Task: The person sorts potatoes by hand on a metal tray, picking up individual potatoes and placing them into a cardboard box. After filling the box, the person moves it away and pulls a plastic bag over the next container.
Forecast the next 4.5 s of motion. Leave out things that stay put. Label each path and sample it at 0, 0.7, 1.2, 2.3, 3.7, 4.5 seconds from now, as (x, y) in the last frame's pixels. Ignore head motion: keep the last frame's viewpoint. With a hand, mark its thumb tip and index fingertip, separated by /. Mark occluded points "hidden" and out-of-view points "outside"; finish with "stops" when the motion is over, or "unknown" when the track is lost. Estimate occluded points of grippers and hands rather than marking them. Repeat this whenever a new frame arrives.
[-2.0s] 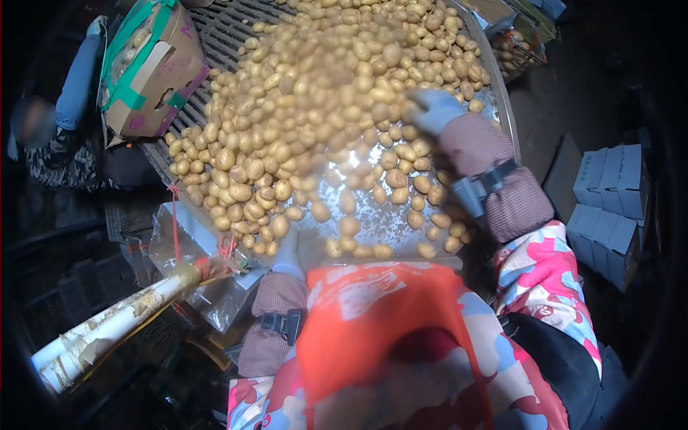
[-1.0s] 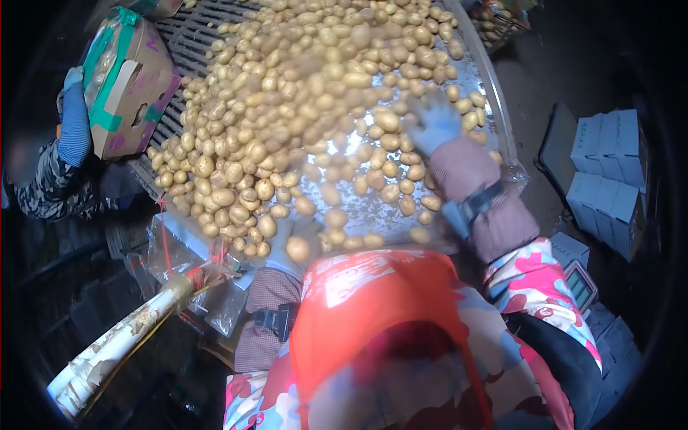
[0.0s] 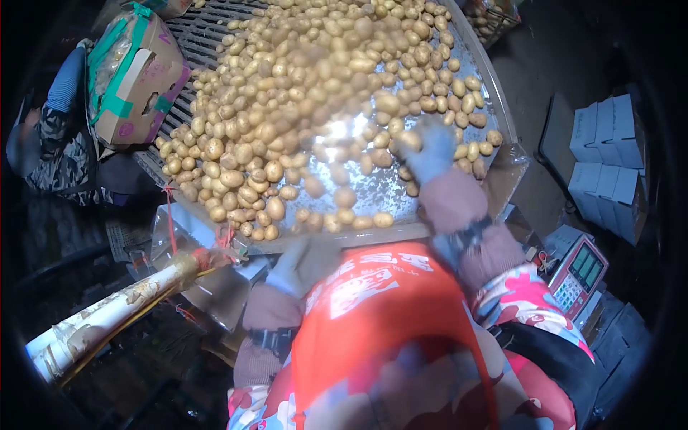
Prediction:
left hand: (301, 232)/(329, 234) (212, 302)/(220, 291) (287, 214)/(308, 212) stops
right hand: (398, 145)/(413, 123) (425, 120)/(421, 115) (513, 136)/(512, 126) (398, 191)/(390, 173) (396, 118)/(389, 109) (360, 164)/(346, 154)

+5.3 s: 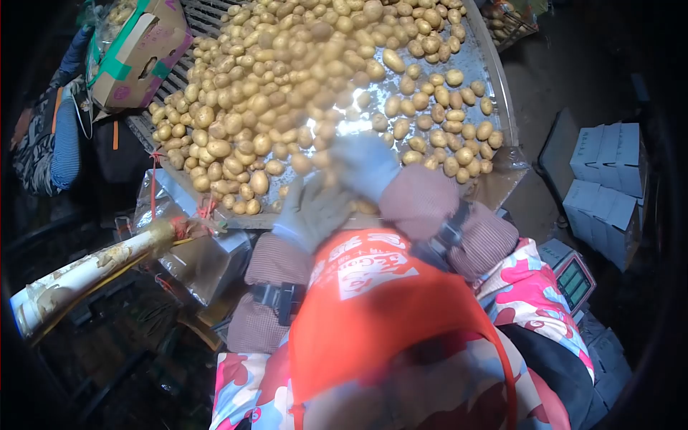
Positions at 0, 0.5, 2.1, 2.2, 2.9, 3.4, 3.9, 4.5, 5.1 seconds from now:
handful of small potatoes: hidden (328, 208) (307, 212) (313, 212) (326, 217) (327, 221) (329, 220) (331, 219) (258, 298)
left hand: (306, 179)/(329, 178) (330, 195)/(345, 190) (307, 195)/(324, 186) (330, 207)/(330, 193) (300, 198)/(329, 194) (310, 197)/(336, 192) (345, 186)/(368, 185) (320, 199)/(338, 192) (237, 293)/(248, 285)
right hand: (340, 168)/(333, 158) (428, 90)/(423, 72) (353, 175)/(349, 154) (354, 146)/(356, 125) (368, 150)/(368, 144) (349, 161)/(348, 144) (352, 228)/(335, 215) (388, 155)/(381, 145) (287, 239)/(284, 227)

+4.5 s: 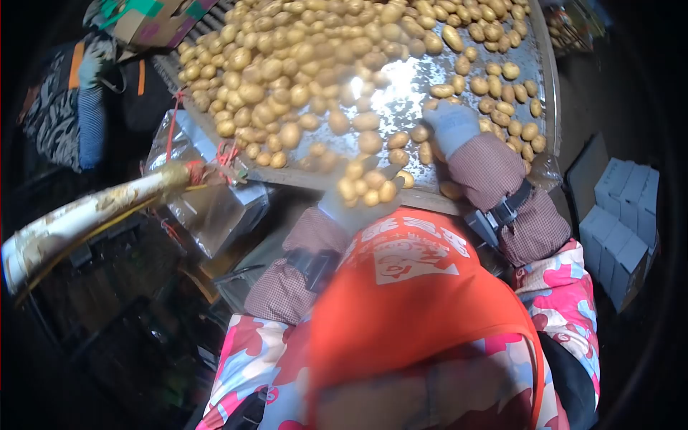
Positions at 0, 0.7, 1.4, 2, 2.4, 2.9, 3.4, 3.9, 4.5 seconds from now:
handful of small potatoes: (365, 186) (269, 258) hidden hidden hidden hidden hidden hidden hidden
left hand: (358, 163)/(378, 159) (247, 250)/(260, 243) (238, 266)/(253, 256) (328, 151)/(348, 156) (327, 146)/(348, 154) (299, 135)/(322, 142) (297, 136)/(322, 142) (315, 133)/(343, 142) (339, 138)/(348, 133)
right hand: (433, 132)/(427, 120) (313, 199)/(311, 187) (307, 202)/(304, 186) (521, 190)/(527, 179) (482, 140)/(487, 114) (428, 174)/(428, 156) (513, 111)/(515, 91) (466, 145)/(468, 126) (405, 97)/(395, 66)

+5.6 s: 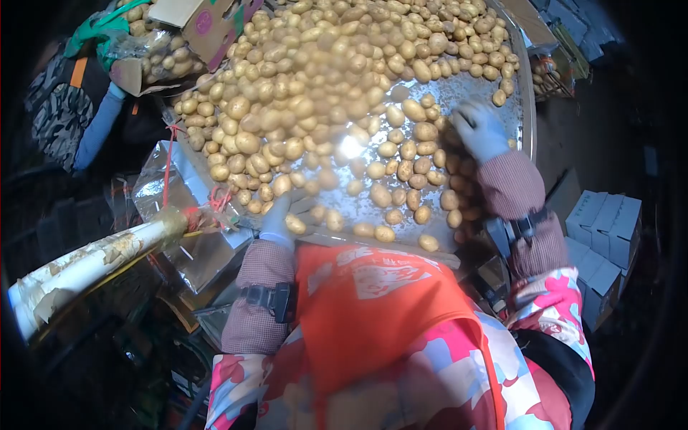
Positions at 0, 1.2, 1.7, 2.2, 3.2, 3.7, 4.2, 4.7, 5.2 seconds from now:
oblong yellow potato: (295, 224) (301, 249) hidden hidden hidden hidden hidden hidden hidden
round brown potato: hidden hidden hidden hidden hidden hidden (342, 242) (355, 246) (309, 244)
oval tan potato: hidden hidden hidden hidden hidden hidden hidden (373, 231) (315, 222)
left hand: (290, 193)/(305, 192) (299, 220)/(317, 209) (145, 284)/(140, 277) (139, 256)/(133, 247) (300, 204)/(317, 211) (330, 211)/(348, 219) (344, 220)/(358, 220) (379, 233)/(388, 214) (307, 216)/(324, 205)
right hand: (453, 121)/(452, 111) (354, 159)/(356, 144) (343, 229)/(331, 211) (338, 236)/(329, 218) (447, 237)/(447, 216) (421, 235)/(420, 215) (411, 190)/(409, 175) (409, 206)/(411, 174) (402, 133)/(408, 105)

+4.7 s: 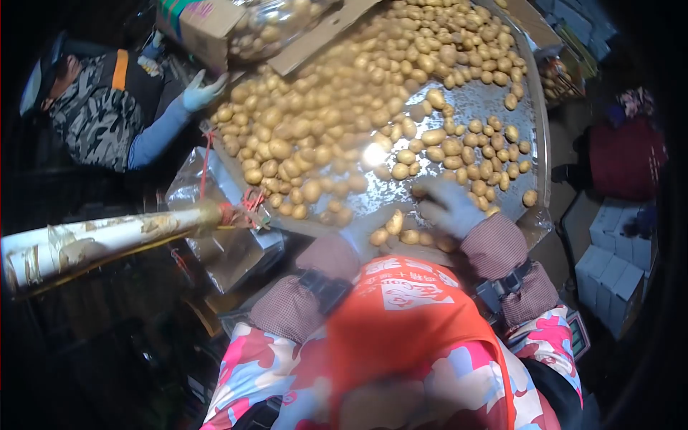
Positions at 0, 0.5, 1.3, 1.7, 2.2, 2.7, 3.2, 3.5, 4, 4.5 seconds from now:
round brown potato: (378, 236) (336, 239) (277, 267) (268, 271) (264, 268) (274, 262) (316, 251) (330, 246) (353, 235) (361, 206)
oval tan potato: (394, 223) (341, 218) (276, 249) (265, 254) (271, 260) (274, 245) (317, 233) (324, 230) (391, 229) (394, 209)
left hand: (401, 223)/(409, 208) (334, 212)/(350, 204) (264, 250)/(276, 239) (251, 240)/(271, 243) (278, 269)/(271, 235) (262, 236)/(277, 226) (306, 231)/(319, 219) (325, 229)/(331, 218) (354, 229)/(361, 215) (341, 209)/(352, 198)
right hand: (430, 204)/(431, 174) (422, 139)/(426, 113) (345, 230)/(342, 221) (359, 224)/(357, 211) (352, 229)/(350, 219) (345, 230)/(347, 226) (361, 227)/(362, 214) (346, 256)/(341, 231) (400, 213)/(377, 214) (409, 197)/(392, 192)

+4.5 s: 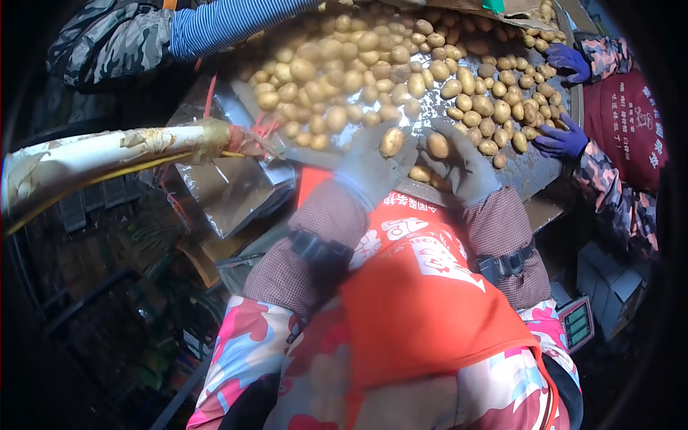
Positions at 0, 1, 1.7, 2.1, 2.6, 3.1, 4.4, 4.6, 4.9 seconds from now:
left hand: (368, 143)/(382, 133) (338, 128)/(350, 130) (344, 121)/(355, 129) (342, 121)/(355, 129) (343, 120)/(354, 129) (345, 123)/(356, 129) (348, 125)/(358, 130) (347, 124)/(357, 130) (380, 129)/(399, 139)
right hand: (458, 133)/(435, 126) (496, 185)/(505, 167) (528, 120)/(534, 115) (528, 166)/(530, 161) (491, 120)/(498, 111) (441, 171)/(443, 155) (485, 98)/(491, 90) (451, 126)/(455, 120) (441, 136)/(441, 126)

